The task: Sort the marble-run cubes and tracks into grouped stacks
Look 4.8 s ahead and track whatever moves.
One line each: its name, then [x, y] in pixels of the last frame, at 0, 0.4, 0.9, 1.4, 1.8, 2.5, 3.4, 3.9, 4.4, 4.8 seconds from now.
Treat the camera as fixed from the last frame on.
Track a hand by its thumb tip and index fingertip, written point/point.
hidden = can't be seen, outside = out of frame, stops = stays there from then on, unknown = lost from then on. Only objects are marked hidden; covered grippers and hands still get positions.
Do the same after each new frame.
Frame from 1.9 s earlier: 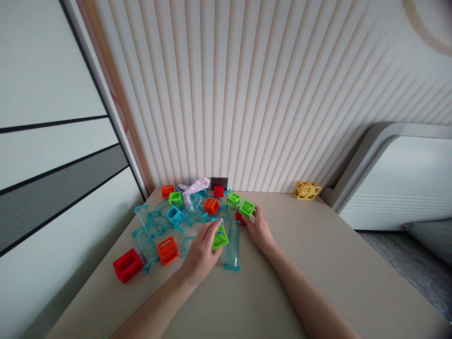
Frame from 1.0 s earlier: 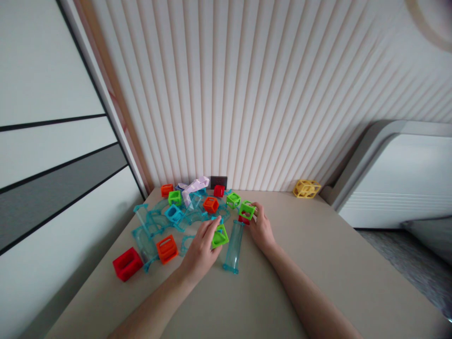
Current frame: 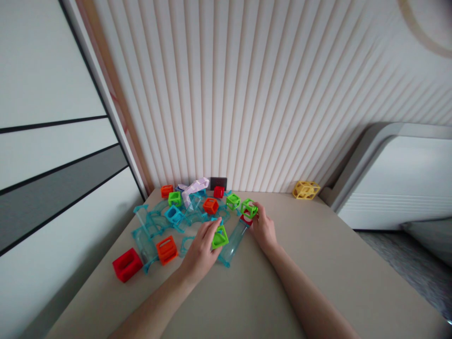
green marble-run cube: [220, 236] [219, 237] [213, 229] [212, 232] [215, 234] [218, 229] [220, 233] [217, 232] [219, 236] [219, 238]
green marble-run cube: [249, 210] [251, 207] [256, 215] [234, 228] [232, 230] [239, 224] [241, 228] [237, 235] [236, 240] [236, 241]
clear blue straight tube track: [234, 242] [233, 242] [223, 246] stops
left hand: [214, 241]/[222, 219] [213, 242]/[222, 219] [208, 231]/[212, 217] [211, 232]/[214, 221] [215, 237]/[218, 222] [225, 240]/[217, 217] [228, 243]/[219, 220] [225, 240]/[213, 218] [230, 249]/[216, 225] [232, 252]/[218, 227]
right hand: [253, 216]/[251, 205] [256, 215]/[253, 203] [253, 221]/[252, 210] [238, 235]/[230, 220] [237, 236]/[235, 216] [243, 231]/[239, 216] [242, 231]/[238, 218] [238, 237]/[233, 222] [236, 239]/[230, 227] [236, 238]/[229, 228]

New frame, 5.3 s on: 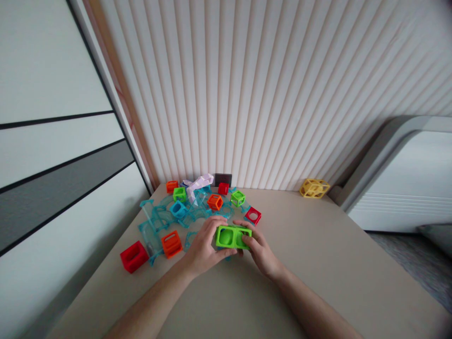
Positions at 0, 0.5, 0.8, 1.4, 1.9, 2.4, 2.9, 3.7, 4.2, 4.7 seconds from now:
green marble-run cube: [225, 236] [226, 241] [227, 243] [228, 244] [226, 245] [226, 222] [234, 223] [267, 208] [263, 207] [257, 210]
green marble-run cube: [242, 237] [243, 237] [243, 237] [244, 238] [242, 240] [240, 231] [237, 240] [262, 223] [260, 222] [257, 226]
left hand: [236, 251]/[228, 226] [232, 248]/[234, 231] [231, 247]/[236, 232] [232, 248]/[237, 232] [231, 248]/[238, 233] [227, 233]/[219, 214] [229, 238]/[223, 209] [236, 201]/[237, 188] [242, 204]/[241, 197] [243, 203]/[245, 196]
right hand: [242, 235]/[235, 225] [235, 244]/[238, 218] [235, 244]/[238, 220] [234, 244]/[237, 221] [233, 244]/[235, 222] [240, 236]/[234, 218] [237, 239]/[235, 217] [268, 216]/[261, 211] [265, 215]/[259, 209] [259, 218]/[256, 211]

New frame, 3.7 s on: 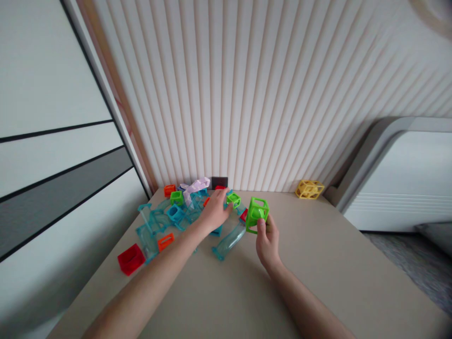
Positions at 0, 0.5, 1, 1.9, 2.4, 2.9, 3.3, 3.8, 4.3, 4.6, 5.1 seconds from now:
green marble-run cube: [258, 209] [255, 209] [249, 211] [244, 219] [234, 223] [230, 227] [230, 226] [227, 224] [227, 223] stops
green marble-run cube: [254, 224] [252, 223] [249, 227] [243, 237] [236, 242] [232, 247] [232, 247] [231, 243] [232, 242] [231, 240] [225, 239]
green marble-run cube: [234, 200] [235, 201] [236, 201] [216, 219] [218, 226] [214, 231] [214, 231] [212, 230] [211, 229] [211, 227] [209, 222]
left hand: [230, 203]/[231, 191] [237, 206]/[236, 199] [238, 205]/[239, 198] [215, 209]/[218, 216] [222, 229]/[220, 217] [221, 226]/[217, 221] [222, 228]/[218, 221] [222, 230]/[215, 218] [223, 231]/[212, 215] [220, 228]/[209, 214] [217, 225]/[212, 214]
right hand: [259, 218]/[254, 213] [256, 216]/[252, 211] [251, 219]/[249, 213] [247, 227]/[243, 217] [238, 229]/[232, 223] [232, 232]/[228, 221] [230, 234]/[228, 221] [232, 230]/[228, 218] [240, 225]/[229, 228] [236, 225]/[228, 234] [233, 230]/[228, 227]

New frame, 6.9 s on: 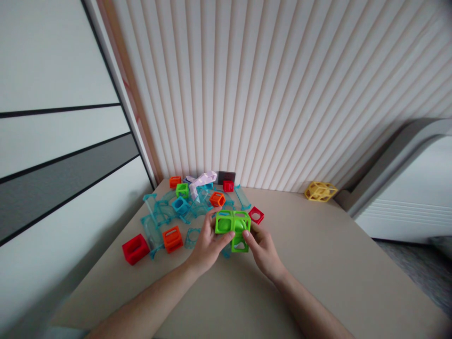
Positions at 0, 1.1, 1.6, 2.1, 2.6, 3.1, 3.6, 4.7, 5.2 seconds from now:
green marble-run cube: [242, 222] [243, 222] [251, 219] [246, 221] [244, 223] [243, 224] [243, 224] [242, 225] [261, 214]
green marble-run cube: [240, 243] [243, 243] [248, 238] [245, 242] [244, 243] [243, 244] [243, 245] [243, 245] [255, 232]
green marble-run cube: [224, 223] [225, 223] [235, 217] [229, 222] [226, 224] [224, 225] [224, 226] [224, 227] [245, 209]
green marble-run cube: [182, 190] [182, 190] [182, 190] [182, 190] [180, 188] [182, 189] [183, 189] [184, 183] [219, 200]
left hand: [231, 231]/[221, 210] [234, 236]/[222, 210] [202, 198]/[199, 188] unknown
right hand: [243, 231]/[237, 222] [244, 230]/[242, 219] [255, 226]/[248, 217] [251, 231]/[248, 218] [248, 232]/[245, 219] [247, 233]/[243, 220] [248, 235]/[244, 219] [247, 234]/[243, 220] [266, 220]/[255, 222]

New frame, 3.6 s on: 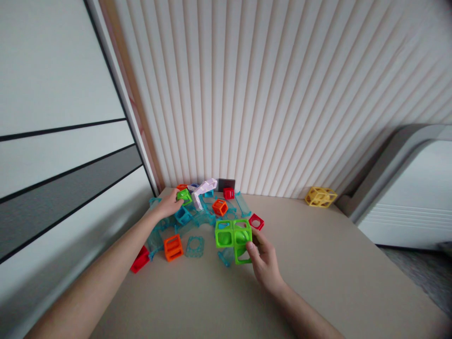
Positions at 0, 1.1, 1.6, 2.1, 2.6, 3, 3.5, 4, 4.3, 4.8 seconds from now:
green marble-run cube: [242, 232] [241, 232] [260, 221] [260, 221] [251, 225] [251, 225] [249, 226] [249, 225] [249, 225] [243, 226]
green marble-run cube: [242, 252] [242, 253] [254, 239] [257, 239] [251, 246] [250, 244] [248, 246] [248, 246] [247, 246] [240, 246]
green marble-run cube: [224, 234] [223, 234] [243, 216] [243, 216] [234, 225] [235, 224] [232, 226] [232, 225] [231, 226] [226, 222]
green marble-run cube: [184, 197] [185, 191] [216, 208] [237, 244] [234, 243] [232, 242] [230, 243] [228, 244] [228, 244] [222, 240]
left hand: [181, 200]/[182, 194] [183, 193]/[182, 187] [212, 212]/[210, 201] [231, 241]/[235, 231] [231, 242]/[235, 234] [230, 242]/[229, 223] [229, 238]/[233, 232] [228, 240]/[232, 230] [227, 239]/[231, 231] [221, 231]/[226, 227]
right hand: [247, 242]/[243, 227] [246, 242]/[243, 227] [264, 226]/[254, 229] [265, 225]/[256, 229] [256, 228]/[248, 225] [255, 228]/[248, 224] [254, 231]/[247, 225] [253, 230]/[245, 226] [252, 231]/[244, 226] [247, 232]/[238, 227]

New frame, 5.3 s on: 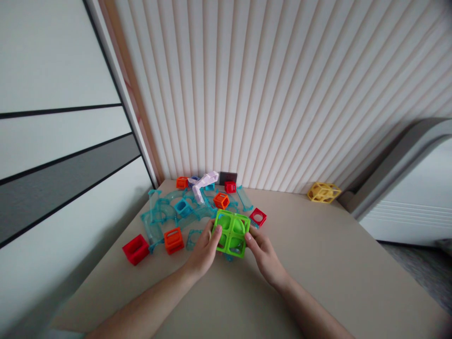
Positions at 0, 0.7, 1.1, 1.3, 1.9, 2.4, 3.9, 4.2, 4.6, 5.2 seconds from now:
green marble-run cube: [240, 225] [240, 223] [240, 225] [241, 228] [241, 238] [248, 221] [247, 225] [246, 224] [240, 216] [221, 216]
green marble-run cube: [237, 246] [238, 245] [237, 246] [237, 249] [239, 264] [251, 241] [246, 247] [246, 244] [250, 232] [239, 214]
green marble-run cube: [223, 221] [223, 220] [222, 222] [223, 224] [228, 233] [230, 224] [229, 225] [229, 224] [227, 227] [225, 233]
green marble-run cube: [220, 241] [221, 242] [220, 243] [221, 245] [225, 257] [235, 244] [229, 246] [229, 244] [238, 245] [242, 230]
left hand: [221, 224]/[228, 219] [220, 225]/[225, 222] [220, 226]/[224, 225] [221, 226]/[226, 226] [231, 237]/[232, 237] [232, 234]/[233, 222] [230, 230]/[235, 225] [228, 227]/[232, 226] [226, 232]/[226, 220] [230, 233]/[225, 218]
right hand: [245, 233]/[234, 225] [244, 239]/[234, 228] [244, 239]/[234, 232] [247, 237]/[235, 235] [248, 239]/[240, 223] [260, 225]/[248, 220] [249, 230]/[240, 225] [251, 228]/[239, 223] [255, 224]/[251, 215] [246, 235]/[252, 216]

